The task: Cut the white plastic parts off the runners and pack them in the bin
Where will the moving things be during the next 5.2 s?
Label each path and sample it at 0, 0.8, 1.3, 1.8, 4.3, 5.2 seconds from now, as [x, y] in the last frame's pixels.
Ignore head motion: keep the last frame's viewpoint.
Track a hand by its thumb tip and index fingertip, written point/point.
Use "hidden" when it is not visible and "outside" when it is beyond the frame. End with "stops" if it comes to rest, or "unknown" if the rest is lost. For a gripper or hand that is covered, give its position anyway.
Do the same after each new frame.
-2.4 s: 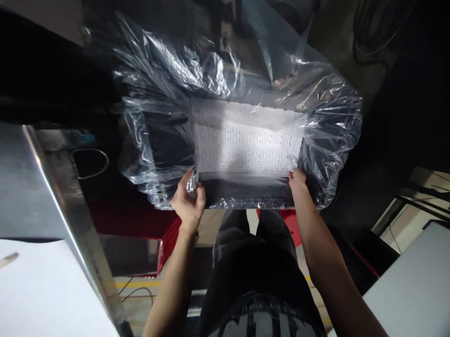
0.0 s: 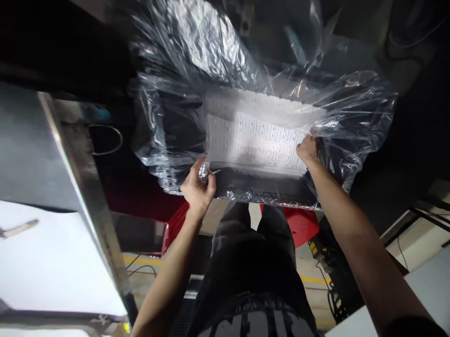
small bunch of white plastic parts: [204, 172] [201, 263] [72, 290] [79, 293] stops
white paper sheet: hidden outside outside outside outside [117, 307]
left hand: [210, 173]/[203, 157] [190, 272]/[194, 266] [60, 303]/[68, 293] outside outside outside
right hand: [300, 146]/[306, 134] [278, 221]/[273, 205] unknown

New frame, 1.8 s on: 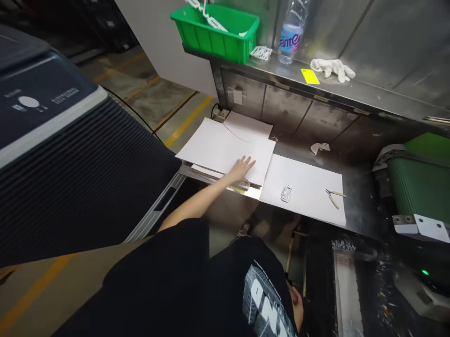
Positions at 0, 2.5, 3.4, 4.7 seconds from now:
white paper sheet: [226, 150] [231, 149] [260, 201] [344, 302]
left hand: [251, 186]/[255, 164] [249, 170]/[250, 170] [234, 185]/[228, 181] [349, 267]/[346, 259]
right hand: [291, 293]/[292, 291] [289, 254]/[286, 255] [302, 238]/[303, 231] outside

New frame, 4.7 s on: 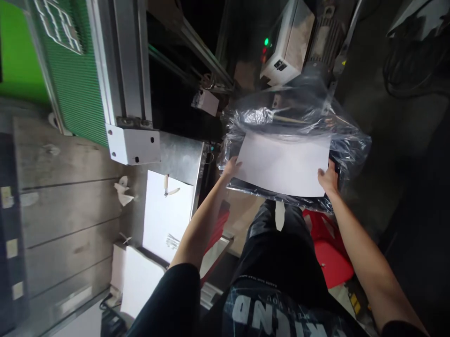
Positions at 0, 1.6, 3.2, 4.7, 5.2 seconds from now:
white paper sheet: [283, 163] [279, 163] [290, 163] [268, 181] [268, 181]
left hand: [245, 162]/[241, 158] [294, 183]/[302, 165] [266, 180]/[258, 160] [242, 267]/[244, 266] unknown
right hand: [318, 171]/[326, 160] [343, 156]/[356, 152] [332, 206]/[350, 200] unknown

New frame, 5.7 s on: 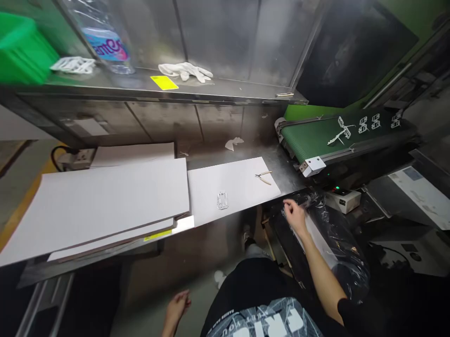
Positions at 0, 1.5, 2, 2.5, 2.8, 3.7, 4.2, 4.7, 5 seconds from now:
beige-handled cutters: [263, 177] [263, 177] [263, 177] [263, 177] [263, 177] [263, 177] [257, 172] [241, 155] [243, 157]
white plastic frame part: [336, 139] [219, 135] [222, 136] [225, 155] [218, 137] [235, 154] [219, 139] [227, 134] [231, 137]
white plastic frame part: [344, 125] [249, 125] [248, 128] [258, 138] [253, 132] [247, 145] [235, 131] [244, 130] [247, 134]
white wavy plastic runner: hidden [240, 138] [242, 139] [246, 148] [237, 146] [242, 169] [227, 151] [235, 148] [239, 151]
left hand: [190, 290]/[191, 292] [207, 151]/[200, 138] [210, 148]/[203, 135] [217, 152]/[203, 141] [209, 147]/[199, 141] [233, 178]/[230, 175] [223, 163]/[214, 150] [228, 159]/[223, 146] [232, 161]/[228, 147]

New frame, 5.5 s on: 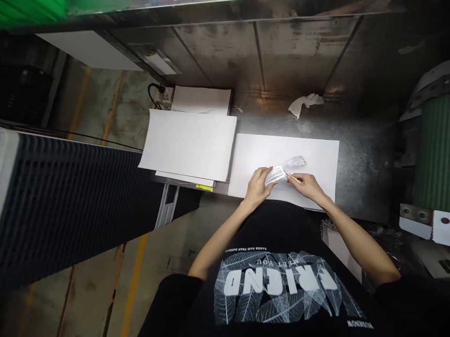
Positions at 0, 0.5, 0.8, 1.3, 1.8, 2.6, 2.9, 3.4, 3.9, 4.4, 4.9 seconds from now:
beige-handled cutters: [293, 178] [300, 169] [301, 163] [297, 160] [281, 168] [280, 172] [280, 171] [280, 174] [285, 171] [307, 187] [313, 189]
white plastic frame part: [275, 175] [258, 179] [255, 177] [252, 179] stops
white plastic frame part: [295, 162] [295, 162] [292, 171] [259, 174] [206, 188] [212, 193] [230, 185] [246, 178] [259, 172] [257, 179] [254, 180]
white wavy plastic runner: [284, 164] [280, 169] [279, 170] [259, 150] [263, 143] [275, 155] [277, 157] [277, 158] [281, 156] [248, 152] [248, 152]
left hand: [273, 182]/[271, 169] [260, 186]/[252, 172] [259, 183]/[253, 169] [272, 166]/[273, 162] [258, 170]/[249, 151] [258, 177]/[253, 157] [258, 177]/[254, 157] [260, 179]/[257, 158] [269, 176]/[265, 157] [258, 184]/[249, 173] [257, 183]/[244, 169]
right hand: [287, 178]/[288, 186] [297, 177]/[298, 170] [301, 169]/[300, 165] [281, 166]/[291, 166] [278, 172]/[276, 174] [273, 176]/[272, 178] [273, 177]/[273, 179] [274, 178]/[271, 180] [276, 172]/[278, 180] [298, 191]/[298, 185] outside

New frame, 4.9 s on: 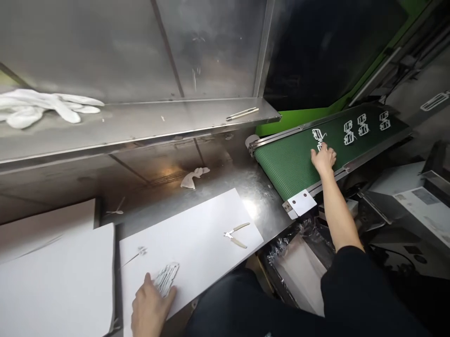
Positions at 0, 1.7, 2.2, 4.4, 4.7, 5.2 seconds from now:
white plastic frame part: [166, 277] outside outside hidden hidden hidden
white runner with two frame parts: [319, 139] [158, 219] [155, 220] [152, 253] [140, 267] [164, 247]
left hand: [172, 278]/[147, 275] [2, 313]/outside outside/[8, 310] [75, 278]/[66, 296] [85, 268]/[76, 300] [149, 289]/[133, 258]
right hand: [312, 153]/[319, 147] [219, 190]/[223, 180] [223, 182]/[225, 192] [213, 205]/[221, 209] [203, 209]/[212, 217] [204, 196]/[207, 204]

